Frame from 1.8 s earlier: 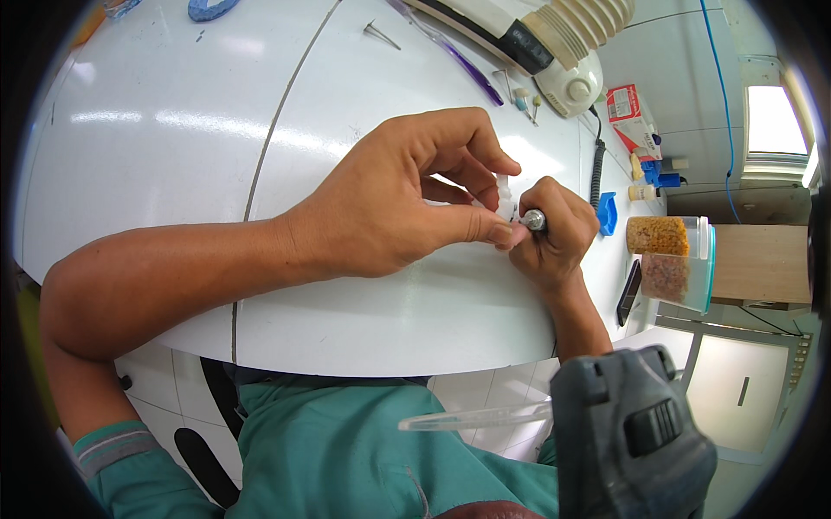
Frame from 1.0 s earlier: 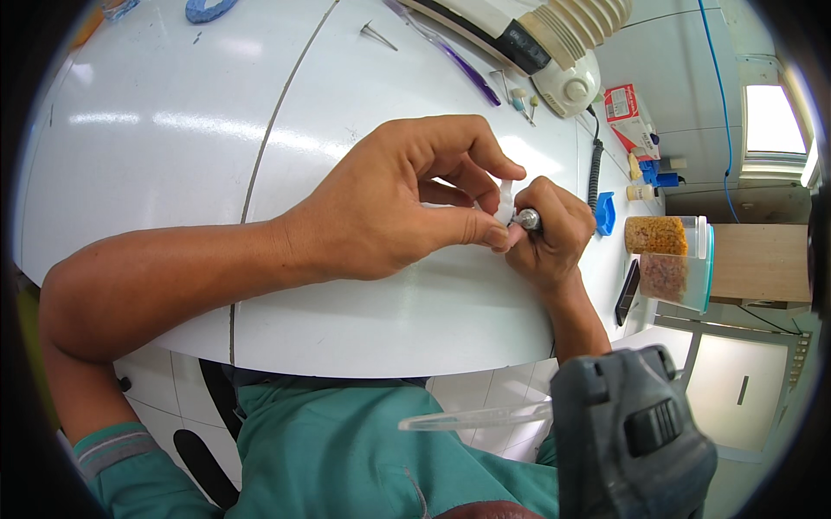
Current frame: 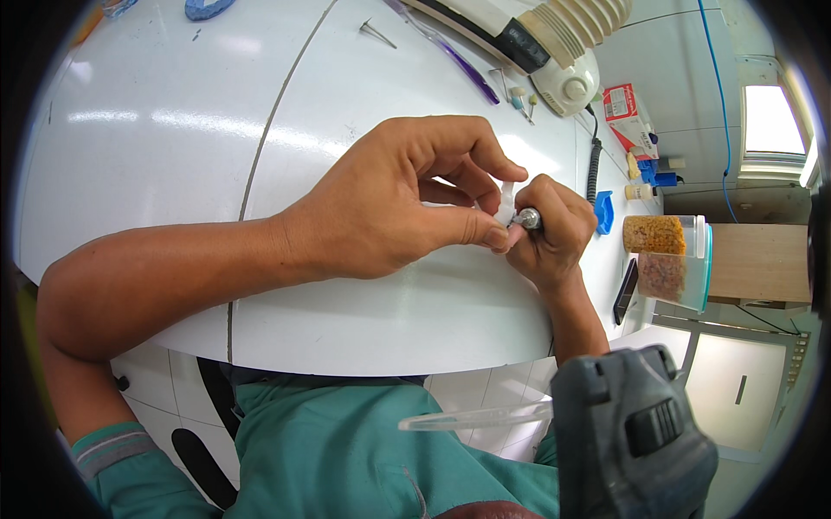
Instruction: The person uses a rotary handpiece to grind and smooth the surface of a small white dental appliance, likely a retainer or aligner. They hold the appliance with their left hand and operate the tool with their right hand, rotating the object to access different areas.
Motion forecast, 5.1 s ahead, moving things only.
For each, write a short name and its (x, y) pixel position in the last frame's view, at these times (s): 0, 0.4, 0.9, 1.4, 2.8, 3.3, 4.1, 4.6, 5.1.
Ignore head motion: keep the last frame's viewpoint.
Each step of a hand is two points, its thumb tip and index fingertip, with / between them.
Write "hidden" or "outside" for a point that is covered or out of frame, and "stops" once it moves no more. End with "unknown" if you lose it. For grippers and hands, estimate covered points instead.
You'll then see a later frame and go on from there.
translucent white dental retainer: (506, 205) (504, 205) (506, 206) (506, 206) (498, 181) (486, 184) (453, 191) (481, 179) (491, 184)
rotary dental handpiece: (531, 218) (530, 218) (530, 219) (530, 217) (534, 207) (541, 200) (513, 200) (526, 191) (534, 190)
left hand: (503, 249)/(519, 187) (500, 249)/(517, 189) (502, 251)/(520, 191) (499, 250)/(518, 191) (490, 215)/(516, 156) (486, 218)/(482, 179) (456, 189)/(454, 168) (476, 176)/(466, 170) (476, 184)/(471, 174)
right hand: (468, 240)/(524, 217) (469, 236)/(523, 216) (470, 232)/(523, 216) (471, 230)/(524, 215) (463, 223)/(533, 211) (475, 207)/(535, 204) (472, 210)/(530, 202) (476, 199)/(535, 200) (479, 198)/(539, 202)

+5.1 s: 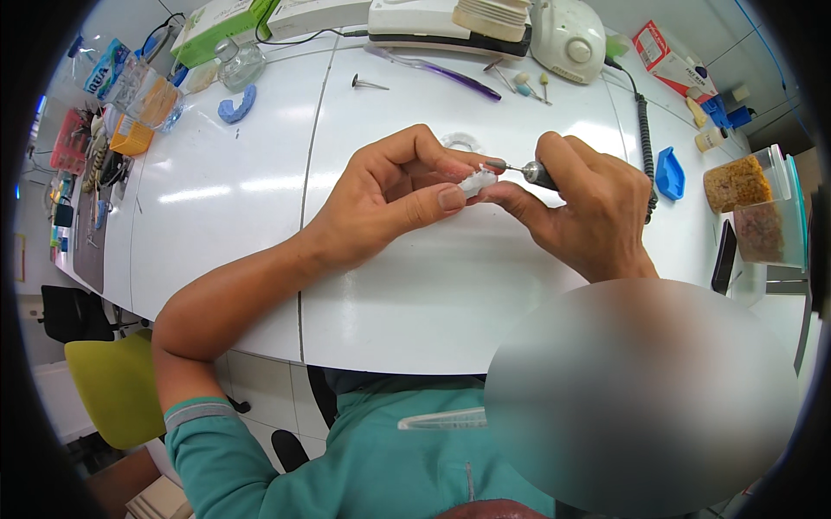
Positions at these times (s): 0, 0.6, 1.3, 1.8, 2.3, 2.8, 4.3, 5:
translucent white dental retainer: (476, 183) (484, 214) (493, 236) (494, 239) stops
rotary dental handpiece: (539, 174) (543, 186) (540, 204) (538, 210) stops
left hand: (454, 189)/(460, 179) (466, 191)/(479, 181) (481, 205)/(489, 196) (483, 207)/(488, 200) (485, 211)/(486, 202) stops
right hand: (483, 198)/(552, 184) (488, 248)/(554, 195) (497, 276)/(540, 209) stops

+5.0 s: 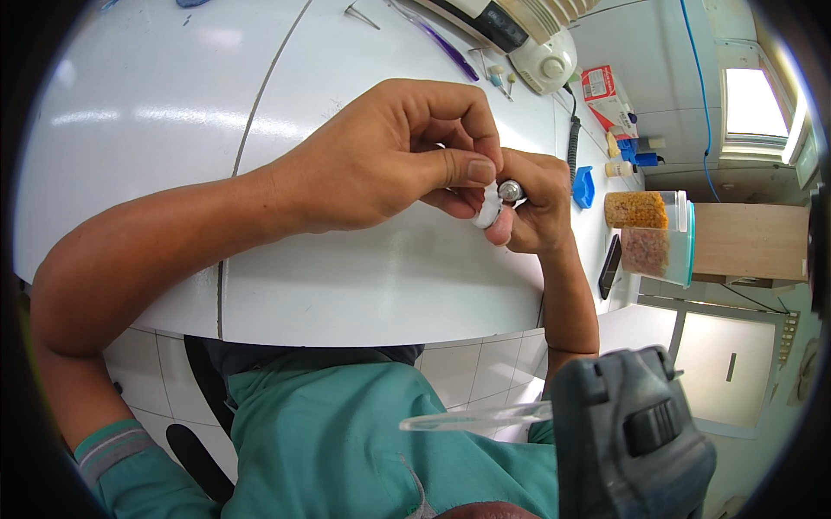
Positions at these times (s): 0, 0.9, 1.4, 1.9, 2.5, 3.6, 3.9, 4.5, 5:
translucent white dental retainer: (488, 208) (494, 194) (491, 188) (493, 187) (483, 141) (462, 116) (455, 122) (454, 139) (464, 150)
rotary dental handpiece: (510, 192) (516, 174) (514, 172) (518, 171) (586, 161) (508, 178) (501, 182) (502, 140) (499, 155)
left hand: (498, 174)/(486, 170) (498, 153)/(479, 157) (494, 154)/(473, 155) (489, 155)/(476, 155) (455, 135)/(452, 122) (428, 118)/(428, 106) (423, 136)/(422, 112) (422, 141)/(433, 118) (432, 139)/(433, 127)
right hand: (467, 248)/(502, 194) (470, 224)/(505, 176) (464, 222)/(508, 177) (464, 222)/(508, 172) (521, 145)/(544, 129) (470, 142)/(486, 105) (463, 146)/(479, 108) (470, 146)/(486, 120) (438, 217)/(489, 152)

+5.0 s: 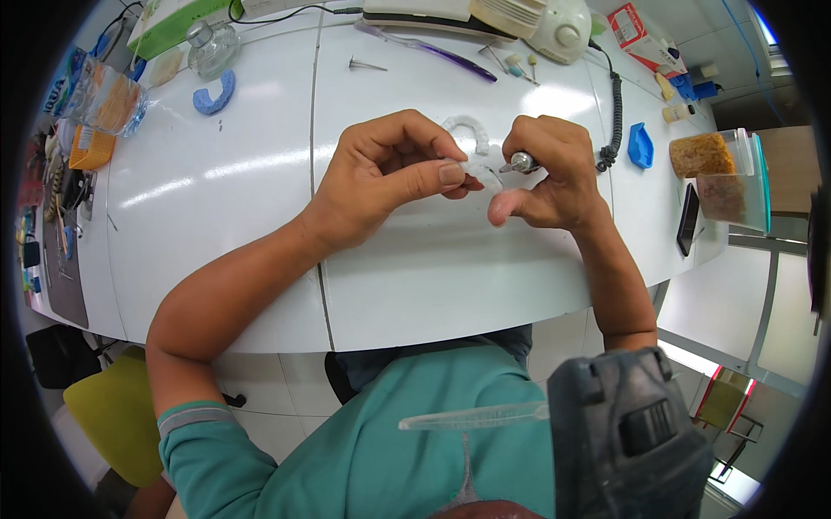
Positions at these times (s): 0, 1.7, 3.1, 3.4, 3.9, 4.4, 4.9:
left hand: (452, 177)/(453, 162) (464, 165)/(466, 156) stops

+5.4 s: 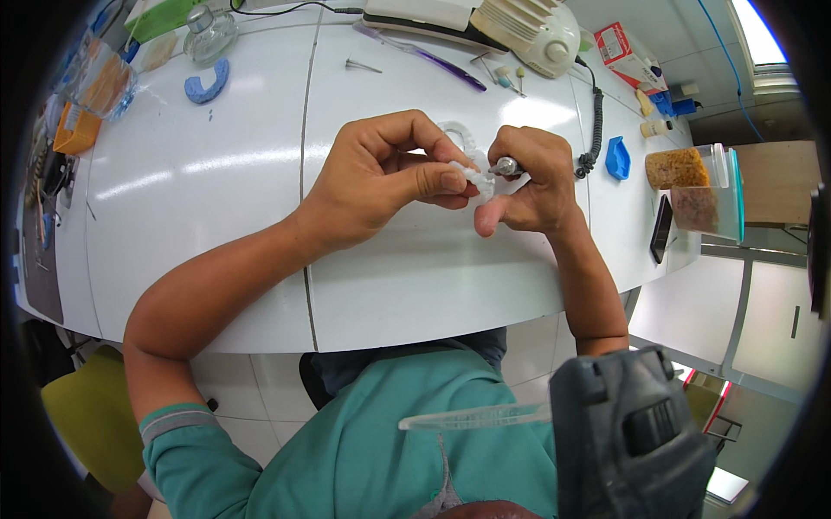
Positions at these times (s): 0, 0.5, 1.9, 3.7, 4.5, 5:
translucent white dental retainer: (482, 183) (482, 185) (492, 203) stops
rotary dental handpiece: (508, 167) (507, 171) (507, 183) stops
left hand: (459, 176)/(455, 165) (459, 180)/(451, 166) (466, 191)/(454, 174) stops
right hand: (465, 244)/(506, 169) (464, 245)/(503, 172) (478, 266)/(504, 184) (480, 274)/(504, 190) stops

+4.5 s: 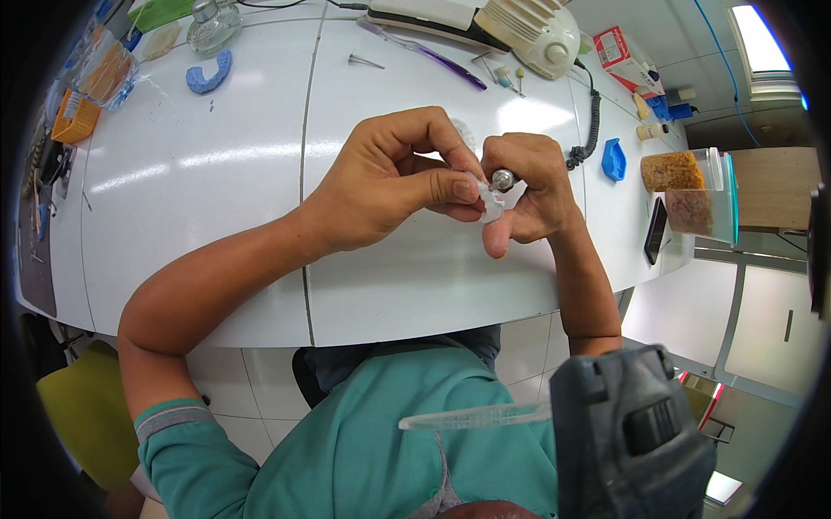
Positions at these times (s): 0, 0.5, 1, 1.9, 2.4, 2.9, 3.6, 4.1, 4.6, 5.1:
translucent white dental retainer: (495, 204) (494, 203) (495, 204) (495, 203) (496, 205) (495, 205) (495, 206) (490, 175) (478, 177) (491, 180)
rotary dental handpiece: (504, 180) (503, 181) (505, 183) (506, 183) (506, 185) (506, 186) (505, 189) (553, 168) (548, 181) (548, 147)
left hand: (469, 188)/(460, 171) (471, 187)/(460, 174) (472, 189)/(462, 173) (473, 187)/(462, 173) (474, 189)/(463, 174) (473, 188)/(462, 175) (474, 189)/(462, 176) (470, 166)/(461, 155) (462, 178)/(461, 168) (470, 179)/(468, 167)
right hand: (479, 271)/(503, 183) (479, 271)/(503, 184) (480, 273)/(501, 185) (479, 271)/(501, 186) (481, 273)/(504, 187) (481, 274)/(504, 189) (480, 273)/(503, 191) (485, 195)/(493, 147) (490, 183)/(498, 173) (502, 144)/(506, 147)

